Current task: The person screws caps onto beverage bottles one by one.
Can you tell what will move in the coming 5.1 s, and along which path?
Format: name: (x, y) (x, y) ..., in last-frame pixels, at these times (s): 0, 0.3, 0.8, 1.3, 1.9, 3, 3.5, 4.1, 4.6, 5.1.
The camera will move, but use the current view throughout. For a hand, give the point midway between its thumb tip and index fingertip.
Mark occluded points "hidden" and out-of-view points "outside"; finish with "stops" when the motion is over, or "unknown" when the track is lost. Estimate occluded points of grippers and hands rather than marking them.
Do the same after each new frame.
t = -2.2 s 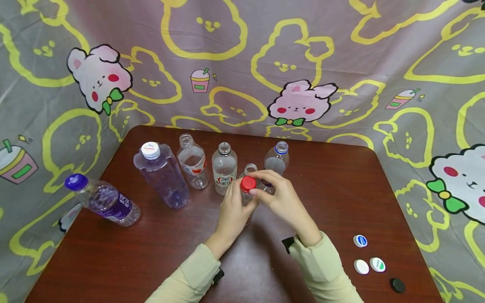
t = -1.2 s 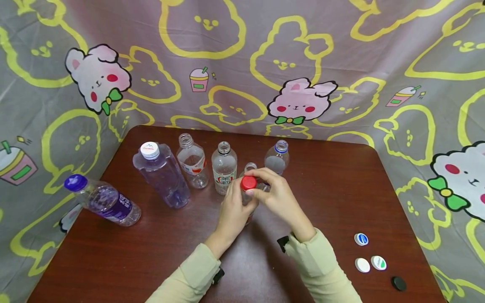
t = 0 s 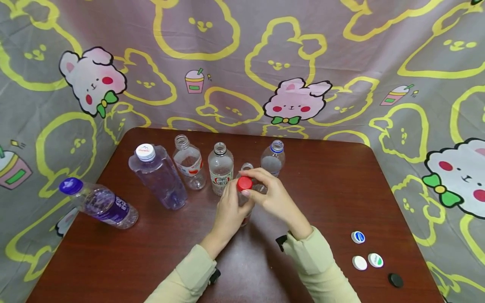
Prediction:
clear bottle with red and white label: (242, 205) (242, 204) (241, 205) (242, 204) (240, 204) (239, 205) (239, 207) (236, 204) (215, 208) (173, 214)
red bottle cap: (244, 183) (245, 183) (244, 183) (244, 183) (243, 185) (242, 184) (242, 184) (241, 181) (216, 185) (163, 194)
left hand: (248, 190) (248, 189) (249, 190) (247, 192) (246, 192) (245, 192) (246, 193) (242, 191) (219, 194) (169, 203)
right hand: (241, 184) (242, 185) (241, 185) (240, 186) (240, 187) (239, 185) (239, 184) (238, 182) (256, 185) (311, 200)

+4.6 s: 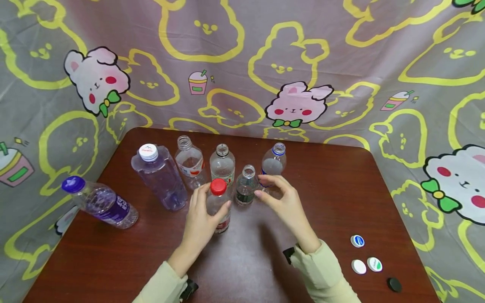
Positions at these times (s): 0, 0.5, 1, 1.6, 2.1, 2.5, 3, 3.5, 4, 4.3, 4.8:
clear bottle with red and white label: (219, 209) (178, 213) (158, 210) (150, 207) (148, 206) (140, 210) stops
red bottle cap: (218, 186) (165, 194) (140, 192) (129, 189) stops
white bottle cap: (358, 266) (358, 266) (358, 266) (358, 264) (356, 259) (355, 249) (348, 242) (338, 237) (335, 239) stops
left hand: (220, 195) (170, 203) (147, 201) (135, 197) (135, 196) (120, 200) (141, 207) (189, 151) (189, 142) (185, 143) (189, 145)
right hand: (257, 186) (312, 202) (353, 240) (355, 265) (355, 260) (353, 248) (348, 241) (337, 236) (332, 237) stops

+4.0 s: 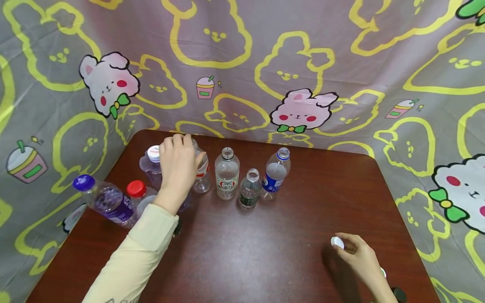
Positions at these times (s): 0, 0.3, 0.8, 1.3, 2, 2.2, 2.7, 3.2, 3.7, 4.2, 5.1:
clear bottle with white and orange label: (200, 167) (200, 167) (203, 168) (207, 169) (205, 176) (206, 181) (208, 191) (218, 198) (238, 206) stops
white bottle cap: (337, 243) (335, 243) (334, 242) (331, 241) (327, 239) (324, 236) (311, 215) (291, 195) (272, 186) (251, 182) (240, 182)
left hand: (195, 144) (191, 145) (196, 148) (201, 155) (196, 160) (195, 162) (196, 174) (211, 180) (234, 186) (241, 189) (241, 195)
right hand: (335, 242) (334, 242) (332, 242) (329, 241) (325, 238) (322, 234) (309, 213) (289, 196) (269, 187) (248, 182) (239, 187)

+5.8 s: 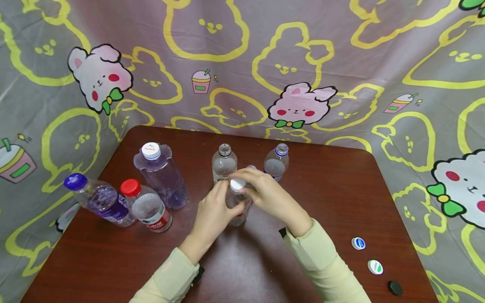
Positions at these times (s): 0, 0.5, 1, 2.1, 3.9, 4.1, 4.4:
clear bottle with white and orange label: (238, 205) (237, 205) (236, 204) (225, 201) (202, 174) stops
white bottle cap: (238, 183) (238, 184) (237, 183) (222, 178) (196, 154) stops
black bottle cap: (395, 288) (395, 288) (395, 288) (395, 288) (395, 288) (395, 288) (393, 274)
left hand: (239, 194) (241, 194) (234, 198) (221, 195) (195, 169) stops
right hand: (232, 185) (234, 185) (233, 185) (245, 183) unknown

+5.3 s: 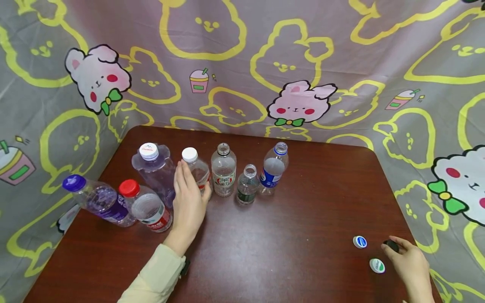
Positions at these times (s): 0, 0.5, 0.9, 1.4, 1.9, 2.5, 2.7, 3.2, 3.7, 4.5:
clear bottle with white label and black neck ring: (224, 169) (224, 169) (224, 169) (228, 169) (229, 176) (227, 190) (230, 199) (246, 207) stops
black bottle cap: (391, 246) (364, 219) (339, 208) (327, 203) (318, 200) (300, 184) (290, 180) (256, 180) (249, 183) (249, 182)
left hand: (194, 172) (204, 174) (219, 159) (222, 151) (224, 159) (222, 172) (227, 179) (246, 188) (249, 189) (251, 189)
right hand: (388, 244) (361, 217) (336, 207) (322, 202) (314, 199) (297, 185) (287, 181) (252, 181) (246, 183) (247, 185)

